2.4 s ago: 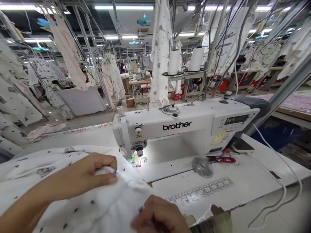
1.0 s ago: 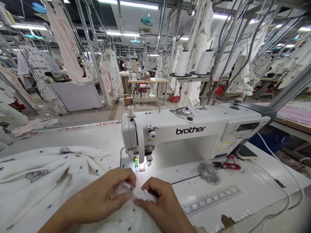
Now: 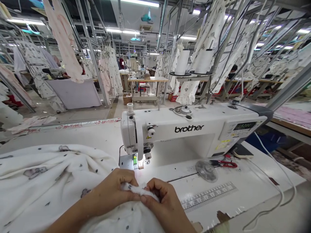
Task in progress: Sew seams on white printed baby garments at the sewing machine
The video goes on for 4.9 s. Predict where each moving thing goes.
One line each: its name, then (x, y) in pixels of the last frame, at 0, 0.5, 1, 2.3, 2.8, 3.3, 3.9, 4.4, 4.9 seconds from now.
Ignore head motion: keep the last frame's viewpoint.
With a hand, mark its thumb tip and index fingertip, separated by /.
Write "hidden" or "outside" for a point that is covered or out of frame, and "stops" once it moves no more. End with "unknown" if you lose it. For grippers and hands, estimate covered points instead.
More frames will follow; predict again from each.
white printed baby garment: (61, 184) (58, 184) (67, 174) (73, 167) (77, 165) (75, 165) (73, 172) (77, 170) (76, 171)
left hand: (142, 198)/(136, 195) (138, 198)/(136, 195) (134, 181)/(133, 182) (128, 155)/(130, 157) unknown
right hand: (141, 197)/(146, 197) (142, 198)/(135, 198) (146, 204)/(140, 196) (139, 177)/(135, 177) (140, 182)/(132, 173) (138, 202)/(142, 200) (140, 194)/(139, 195) (142, 173)/(137, 171) (141, 177)/(142, 177)

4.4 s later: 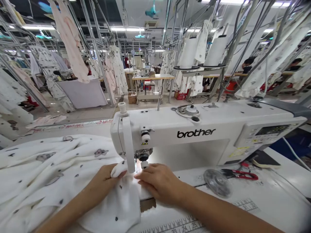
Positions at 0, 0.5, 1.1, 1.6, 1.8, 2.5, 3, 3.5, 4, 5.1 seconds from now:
white printed baby garment: (66, 178) (66, 178) (68, 177) (64, 178) (65, 178) (62, 180) (62, 178) (62, 178) (59, 178) (56, 176)
left hand: (126, 169)/(123, 179) (121, 189)/(135, 186) (113, 198)/(137, 183) (116, 185)/(137, 172) (112, 199)/(139, 183) (121, 191)/(136, 190) (127, 191)/(136, 189) (124, 181)/(135, 181) (127, 182)/(136, 181) (126, 171)/(134, 168)
right hand: (139, 182)/(134, 180) (139, 186)/(140, 186) (137, 188)/(133, 180) (139, 184)/(139, 176) (142, 188)/(140, 183) (141, 201)/(146, 196) (140, 192)/(142, 190) (140, 189)/(138, 185) (139, 187)/(139, 185) (136, 184)/(141, 175)

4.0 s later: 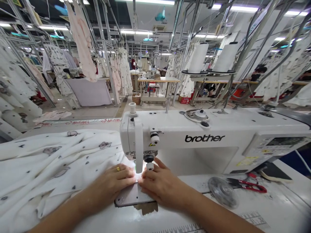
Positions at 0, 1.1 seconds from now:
left hand: (130, 182)/(139, 181) (129, 171)/(137, 169)
right hand: (142, 188)/(141, 186) (139, 185)/(143, 177)

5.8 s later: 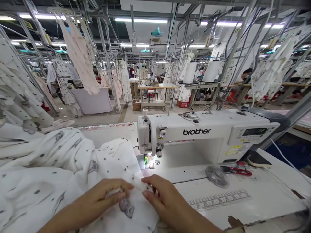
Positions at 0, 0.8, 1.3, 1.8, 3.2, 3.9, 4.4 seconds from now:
white printed baby garment: (73, 180) (87, 172) (85, 172) (82, 175) (78, 172) (80, 171) (94, 167)
left hand: (124, 193)/(128, 196) (134, 176)/(140, 171) (131, 178)/(131, 176) (134, 179)/(136, 177) (133, 192)/(138, 194) (142, 201)/(143, 198) (135, 169)/(138, 173)
right hand: (145, 192)/(142, 181) (153, 206)/(145, 204) (159, 207)/(151, 204) (160, 208)/(152, 205) (138, 199)/(145, 195) (149, 213)/(146, 213) (151, 187)/(149, 191)

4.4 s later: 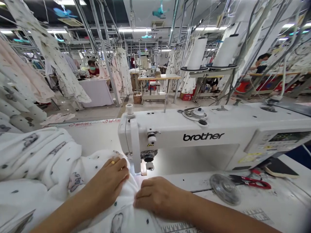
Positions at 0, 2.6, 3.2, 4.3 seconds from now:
white printed baby garment: (66, 180) (74, 165) (75, 167) (79, 163)
left hand: (123, 177)/(126, 182) (80, 183)/(89, 171) (133, 197)/(145, 181) (129, 178)/(132, 185)
right hand: (138, 203)/(136, 208) (139, 198)/(140, 201) (141, 216)/(145, 213) (137, 225)/(150, 213)

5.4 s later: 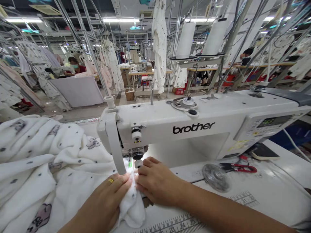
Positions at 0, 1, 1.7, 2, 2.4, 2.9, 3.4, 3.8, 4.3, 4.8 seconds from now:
white printed baby garment: (61, 172) (52, 171) (55, 171) (49, 172) (51, 174) (55, 172) (53, 172) (53, 172) (52, 174) (54, 172)
left hand: (115, 195)/(135, 182) (114, 183)/(130, 179) (119, 186)/(134, 173) (116, 188)/(133, 173) (115, 185)/(133, 174) (120, 187)/(135, 182) (118, 185)/(129, 185) (124, 186)/(130, 191) (127, 194)/(130, 196) (122, 186)/(131, 181)
right hand: (136, 186)/(142, 184) (133, 203)/(131, 195) (137, 176)/(134, 174) (136, 175)/(138, 176) (136, 174)/(137, 175) (136, 185)/(138, 183) (136, 189)/(145, 187) (136, 203)/(143, 196) (138, 210)/(141, 201) (138, 196)/(137, 187)

